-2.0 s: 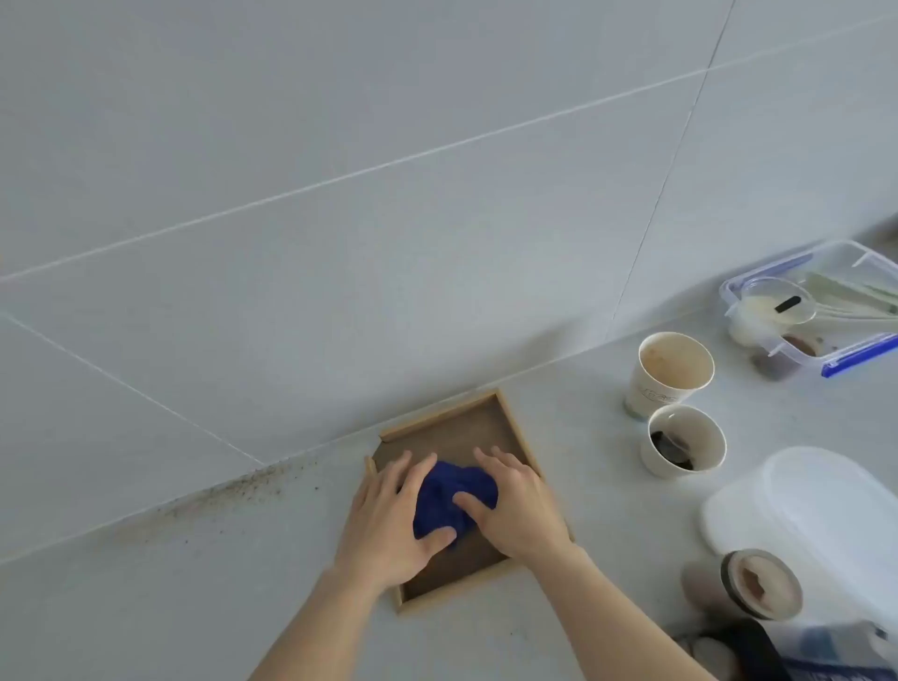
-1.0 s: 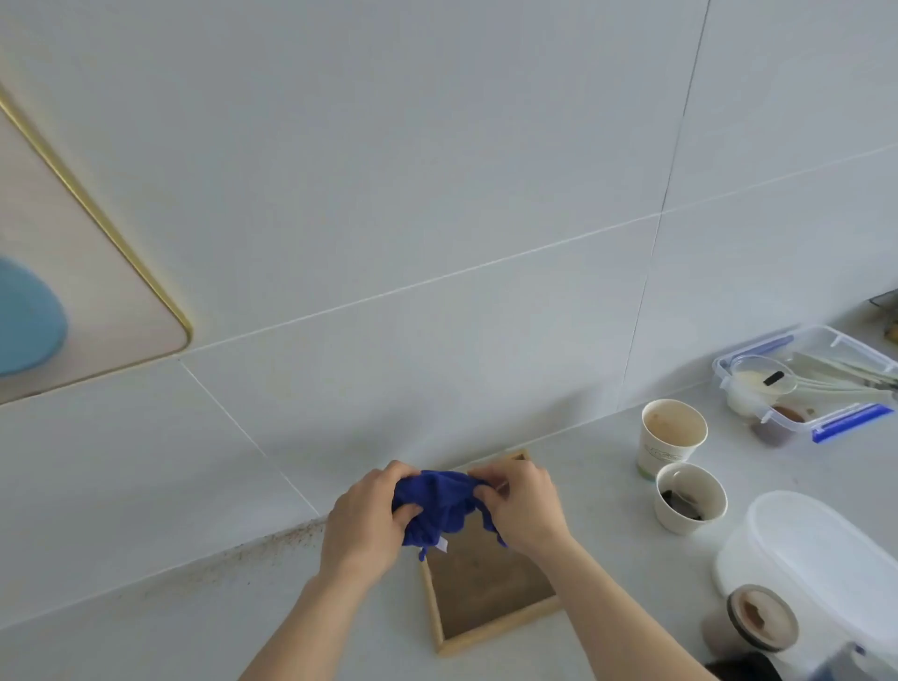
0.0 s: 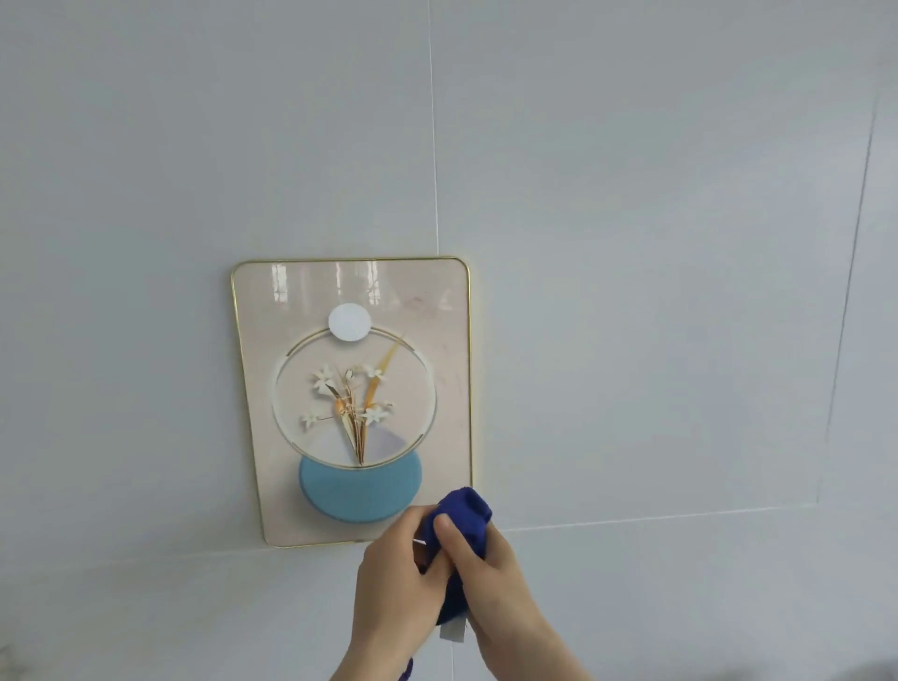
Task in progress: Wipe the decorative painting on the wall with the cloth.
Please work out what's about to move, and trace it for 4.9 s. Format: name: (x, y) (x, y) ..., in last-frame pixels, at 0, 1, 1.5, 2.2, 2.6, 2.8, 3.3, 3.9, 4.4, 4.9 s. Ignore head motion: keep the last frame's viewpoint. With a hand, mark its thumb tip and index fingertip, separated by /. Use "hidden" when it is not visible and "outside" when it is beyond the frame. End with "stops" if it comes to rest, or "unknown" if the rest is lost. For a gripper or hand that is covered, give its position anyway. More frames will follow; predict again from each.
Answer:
blue cloth: (457, 541) (445, 345) (455, 434) (505, 454) (423, 279) (388, 292) (401, 298) (454, 344) (468, 419) (299, 290)
left hand: (450, 542)/(457, 522) (411, 398)/(389, 355) (408, 398)/(389, 353) (408, 399)/(387, 353) (407, 399)/(389, 354) (408, 398)/(388, 353) (409, 400)/(390, 355) (407, 400)/(391, 355) (383, 394)/(378, 346) (277, 356)/(229, 307)
right hand: (435, 527)/(434, 523) (442, 370)/(436, 331) (463, 454)/(443, 430) (524, 425)/(507, 414) (436, 282)/(430, 252) (381, 305)/(375, 281) (394, 314)/(387, 295) (466, 358)/(452, 340) (476, 399)/(461, 405) (309, 264)/(308, 244)

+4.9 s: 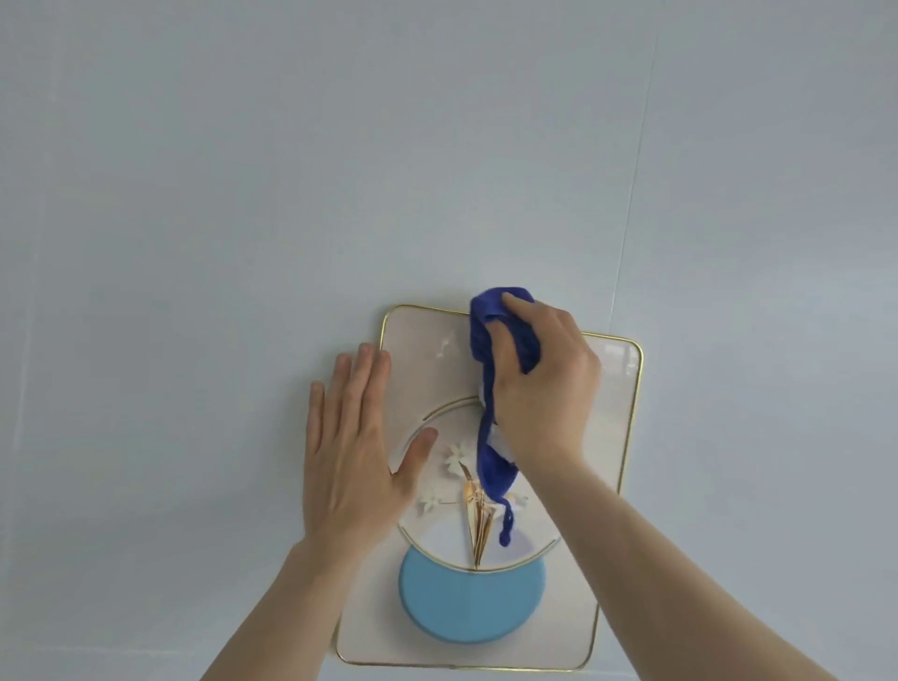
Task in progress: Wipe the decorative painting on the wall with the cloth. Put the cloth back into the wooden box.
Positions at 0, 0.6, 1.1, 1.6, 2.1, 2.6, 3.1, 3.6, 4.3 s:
blue cloth: (500, 358) (450, 359) (444, 391) (431, 394) (482, 399) (533, 530) outside outside outside
left hand: (425, 425)/(376, 355) (423, 435)/(376, 366) (430, 448)/(374, 367) (432, 443)/(372, 366) (431, 450)/(374, 365) (423, 493)/(383, 422) (499, 594)/(511, 578) (439, 622)/(442, 632) outside
right hand: (506, 328)/(507, 304) (431, 373)/(422, 344) (439, 402)/(414, 386) (419, 407)/(401, 384) (475, 417)/(452, 395) (529, 474)/(517, 454) (523, 613)/(516, 600) outside outside

